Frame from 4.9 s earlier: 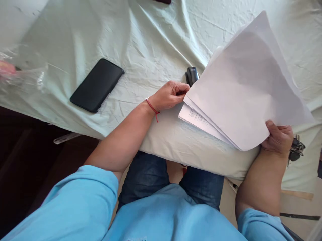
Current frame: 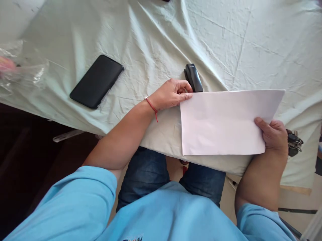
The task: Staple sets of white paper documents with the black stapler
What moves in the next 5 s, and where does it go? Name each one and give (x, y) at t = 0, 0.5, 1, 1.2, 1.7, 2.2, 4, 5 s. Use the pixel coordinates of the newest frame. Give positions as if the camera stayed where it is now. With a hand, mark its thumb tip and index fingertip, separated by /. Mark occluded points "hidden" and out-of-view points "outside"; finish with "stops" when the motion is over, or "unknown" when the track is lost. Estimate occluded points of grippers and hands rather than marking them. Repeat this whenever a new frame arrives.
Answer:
stack of white paper sheets: (227, 123) (224, 124) (227, 123) (228, 122) (227, 121) (229, 120) (228, 101) (233, 87)
black stapler: (194, 78) (194, 78) (194, 78) (195, 79) (193, 77) (193, 77) (191, 70) (191, 70)
left hand: (193, 96)/(190, 98) (187, 98)/(188, 101) (188, 93)/(189, 87) (193, 92)/(199, 77) (196, 92)/(201, 83) (190, 89)/(197, 88) unknown
right hand: (252, 118)/(254, 120) (248, 118)/(249, 117) (250, 120)/(253, 117) (252, 119)/(254, 117) (251, 118)/(254, 115) (253, 118)/(256, 115) (257, 109)/(260, 109) (262, 107)/(263, 109)

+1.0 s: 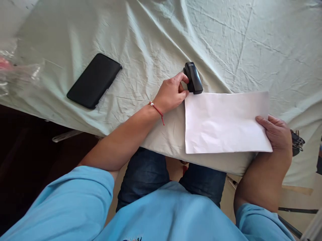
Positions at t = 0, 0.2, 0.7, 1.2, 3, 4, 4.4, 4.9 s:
stack of white paper sheets: (227, 123) (228, 122) (228, 121) (230, 120) (229, 101) (234, 86) (236, 88) (243, 81)
black stapler: (194, 78) (195, 78) (193, 76) (193, 76) (193, 70) stops
left hand: (188, 92)/(189, 86) (193, 92)/(199, 76) (196, 92)/(201, 82) (190, 88)/(197, 87) unknown
right hand: (251, 120)/(254, 117) (253, 118)/(255, 116) (252, 118)/(255, 115) (255, 117)/(258, 114) (259, 108)/(261, 108) (264, 106)/(264, 108) (267, 105)/(267, 109) (271, 106)/(269, 108)

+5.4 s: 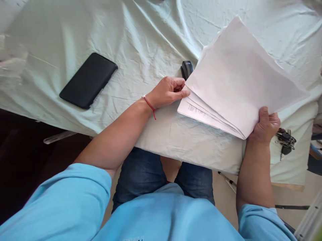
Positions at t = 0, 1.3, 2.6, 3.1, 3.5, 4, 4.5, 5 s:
stack of white paper sheets: (233, 84) (233, 87) (227, 101) (234, 113) (227, 101) (225, 123) (227, 123) (222, 122)
left hand: (194, 95)/(180, 95) (193, 88)/(177, 96) (198, 99)/(180, 102) (198, 108)/(182, 106) unknown
right hand: (266, 106)/(262, 108) (264, 104)/(263, 109) (244, 117)/(256, 115) (252, 116)/(258, 119) (249, 114)/(253, 112) (243, 123)/(249, 125) (245, 122)/(249, 124) (250, 116)/(252, 118)

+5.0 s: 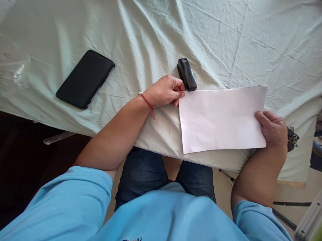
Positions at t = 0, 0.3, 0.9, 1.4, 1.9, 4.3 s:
stack of white paper sheets: (223, 120) (224, 120) (224, 120) (225, 120) (226, 118) (223, 99)
left hand: (182, 98)/(184, 98) (183, 96)/(184, 94) (186, 96)/(185, 89) (184, 91)/(186, 72) (186, 90)/(194, 80) (192, 77)/(177, 84)
right hand: (251, 113)/(253, 115) (252, 112)/(254, 114) (252, 112)/(254, 114) (251, 113)/(255, 115) (254, 113)/(257, 114) (256, 106)/(254, 107)

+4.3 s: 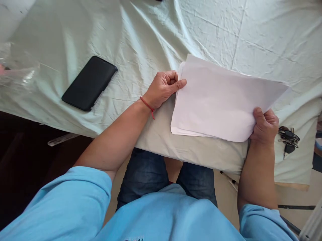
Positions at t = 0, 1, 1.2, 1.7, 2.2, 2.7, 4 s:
stack of white paper sheets: (222, 100) (233, 87) (236, 84) stops
left hand: (191, 80)/(177, 87) (195, 89)/(178, 96) (193, 103)/(177, 100) (191, 104)/(178, 102) (193, 102)/(181, 103) (191, 105)/(181, 104) (186, 97)/(182, 99)
right hand: (255, 108)/(254, 108) (269, 103)/(262, 109) (273, 104)/(266, 105) (275, 103)/(267, 105) (276, 103)/(266, 106) (278, 104)/(268, 104) (274, 104)/(267, 110)

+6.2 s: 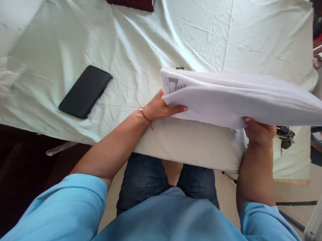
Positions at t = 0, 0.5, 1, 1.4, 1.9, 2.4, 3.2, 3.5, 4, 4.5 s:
stack of white paper sheets: (229, 100) (231, 91) (226, 90) (221, 106) (215, 126) (218, 126) stops
left hand: (191, 113)/(184, 100) (190, 110)/(183, 101) (189, 103)/(182, 103) (192, 95)/(181, 106) (182, 101)/(178, 105) (175, 99)/(183, 99) (171, 99)/(181, 101) (171, 99)/(182, 101) (173, 97)/(181, 99) (180, 100)/(186, 97)
right hand: (243, 117)/(254, 113) (239, 114)/(247, 112) (252, 109)/(254, 108) (249, 108)/(253, 109) (235, 119)/(240, 122) (238, 117)/(242, 121) stops

